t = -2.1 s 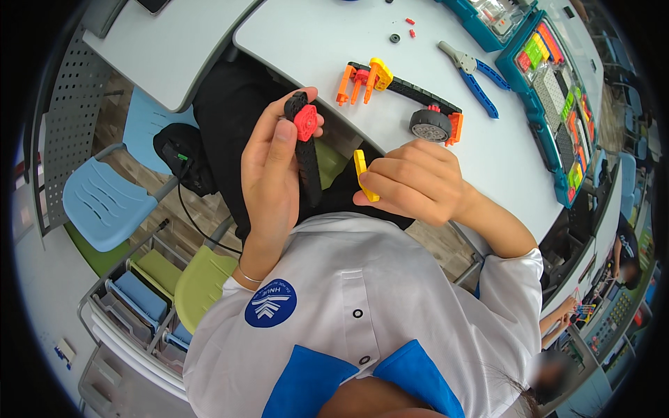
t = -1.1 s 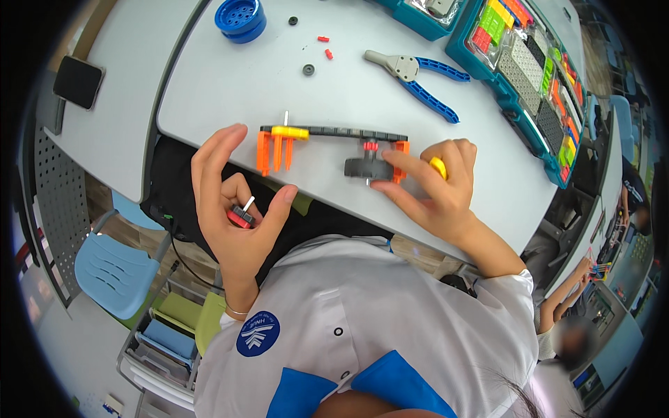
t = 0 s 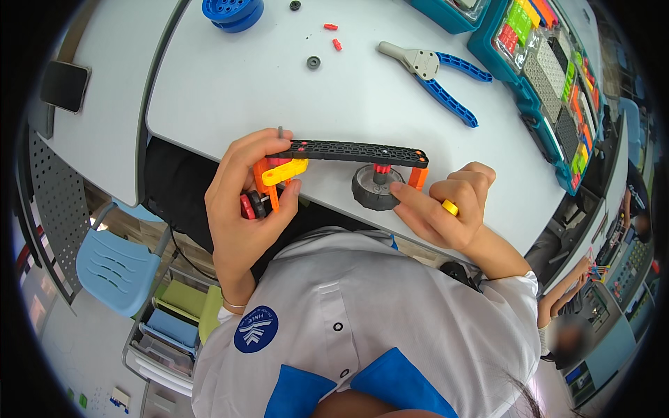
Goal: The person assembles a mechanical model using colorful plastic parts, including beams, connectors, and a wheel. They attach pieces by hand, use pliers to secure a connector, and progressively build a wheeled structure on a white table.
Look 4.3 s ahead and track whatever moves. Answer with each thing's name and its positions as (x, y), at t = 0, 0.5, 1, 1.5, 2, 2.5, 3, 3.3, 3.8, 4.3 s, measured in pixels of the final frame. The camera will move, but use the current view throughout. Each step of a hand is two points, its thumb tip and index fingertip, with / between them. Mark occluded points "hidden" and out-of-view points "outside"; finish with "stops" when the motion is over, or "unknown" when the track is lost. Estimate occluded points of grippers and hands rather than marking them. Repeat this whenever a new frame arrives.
black beam with red connector: (254, 205) (256, 207) (248, 220) (253, 223) (250, 222) (242, 208) (292, 272) (295, 258) (349, 185) (338, 174)
yellow bent beam: (451, 207) (452, 209) (453, 172) (456, 174) (455, 172) (451, 152) (431, 252) (467, 197) (452, 137) (447, 136)
black beam assembly with orange and yellow parts: (345, 152) (348, 154) (337, 168) (343, 172) (340, 168) (342, 147) (335, 142) (335, 142) (353, 134) (357, 119)
gray wheel with black tire: (377, 188) (380, 189) (374, 201) (381, 202) (377, 197) (380, 175) (381, 158) (381, 158) (392, 153) (390, 147)
left hand: (287, 183)/(283, 142) (287, 184)/(282, 146) (281, 199)/(277, 157) (287, 204)/(282, 159) (287, 200)/(278, 157) (281, 188)/(259, 136) (215, 189)/(237, 230) (323, 227)/(331, 231) (361, 162)/(376, 134) (387, 171)/(373, 127)
right hand: (392, 203)/(395, 189) (398, 203)/(397, 191) (388, 205)/(401, 160) (394, 206)/(405, 169) (391, 201)/(403, 163) (391, 186)/(404, 139) (366, 284)/(371, 236) (378, 226)/(401, 172) (395, 160)/(406, 135) (402, 164)/(407, 134)

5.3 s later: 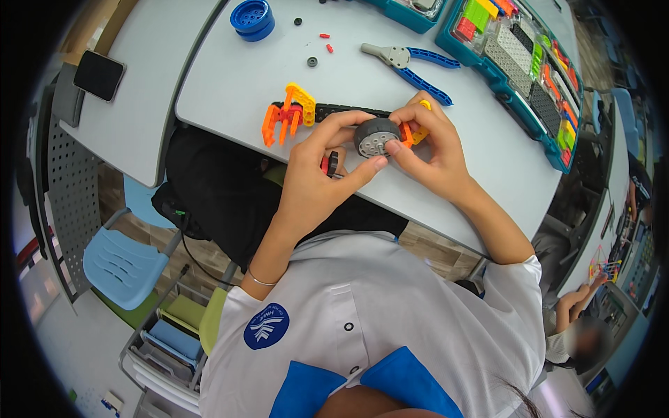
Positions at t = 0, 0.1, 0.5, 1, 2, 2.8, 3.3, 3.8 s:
black beam with red connector: (331, 164) (331, 163) (330, 171) (335, 184) (326, 178) (313, 200) (267, 133) (228, 72)
yellow bent beam: (421, 127) (420, 131) (420, 134) (415, 126) (418, 127) (415, 143) stops
black beam assembly with orange and yellow parts: (341, 111) (341, 109) (339, 111) (337, 122) (334, 119) (332, 116) (329, 117) (335, 115)
gray wheel with black tire: (377, 139) (377, 139) (372, 145) (373, 153) (362, 146) (351, 175) (195, 99) (254, 67)
left hand: (379, 160)/(368, 123) (378, 160)/(367, 123) (373, 164)/(363, 127) (381, 175)/(370, 138) (366, 157)/(349, 129) (350, 183)/(346, 151) (212, 86)/(212, 82) (272, 69)/(265, 38)
right hand: (387, 149)/(390, 127) (386, 150)/(391, 129) (389, 158)/(390, 134) (385, 165)/(386, 147) (391, 157)/(384, 136) (384, 151)/(383, 141) (385, 151)/(384, 142) (385, 152)/(386, 148)

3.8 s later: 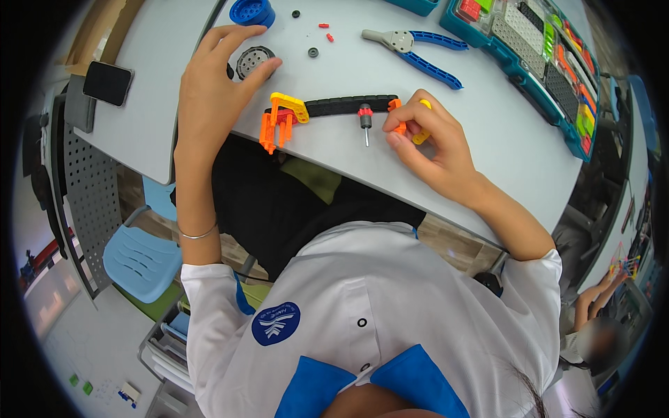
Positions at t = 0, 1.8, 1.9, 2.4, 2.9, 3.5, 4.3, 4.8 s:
black beam with red connector: (229, 71) (218, 102) (222, 92) hidden hidden (328, 174) (329, 224) (329, 183)
black beam assembly with orange and yellow parts: (337, 106) (333, 115) (334, 113) (335, 107) (337, 105) (327, 117) (336, 115) (328, 114)
gray wheel with black tire: (255, 64) (252, 72) (251, 65) (365, 148) (370, 142) (370, 136) (361, 212) (370, 141)
left hand: (273, 64)/(262, 34) (247, 89)/(239, 54) (255, 81)/(240, 48) (367, 176)/(358, 116) (371, 168)/(366, 112) (369, 163)/(365, 107) (366, 232)/(365, 176) (379, 162)/(359, 105)

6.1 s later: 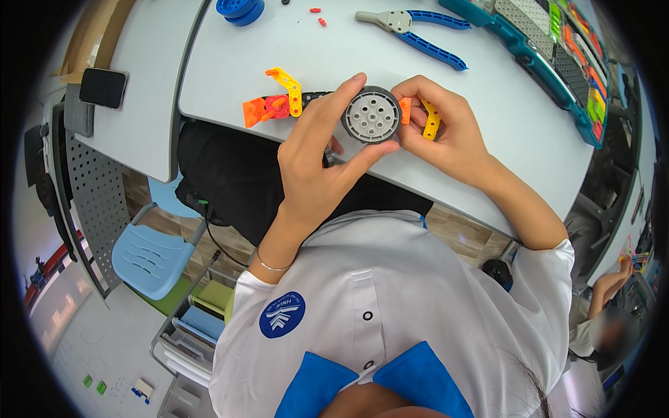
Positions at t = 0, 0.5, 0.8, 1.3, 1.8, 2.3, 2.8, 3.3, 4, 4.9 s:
black beam with red connector: (328, 159) (331, 158) (330, 156) (326, 155) (327, 149) (323, 140) (292, 176) (301, 223) (353, 179) (393, 195)
yellow bent beam: (433, 118) (433, 119) (432, 119) (433, 119) (432, 119) (430, 120) (437, 110) (481, 102) (411, 162) (424, 152)
black beam assembly with orange and yellow parts: (318, 100) (312, 99) (307, 99) (288, 104) (310, 98) (311, 95) (324, 99) (329, 91) stops
gray wheel with black tire: (371, 115) (377, 114) (373, 111) (368, 112) (368, 109) (363, 102) (365, 99) (376, 82) stops
left hand: (388, 144)/(359, 80) (392, 142)/(367, 78) (385, 139)/(363, 81) (376, 134)/(358, 79) (377, 130)/(358, 78) (375, 125)/(352, 74) (359, 165)/(297, 90) (219, 157)/(269, 129) (308, 181)/(308, 151) (353, 204)/(350, 174)
right hand: (403, 129)/(394, 107) (401, 129)/(393, 108) (401, 129)/(393, 108) (402, 128)/(395, 108) (399, 128)/(396, 110) (398, 125)/(399, 97) (402, 116)/(400, 83) (441, 100)/(462, 47) (381, 179)/(389, 176) (416, 166)/(406, 146)

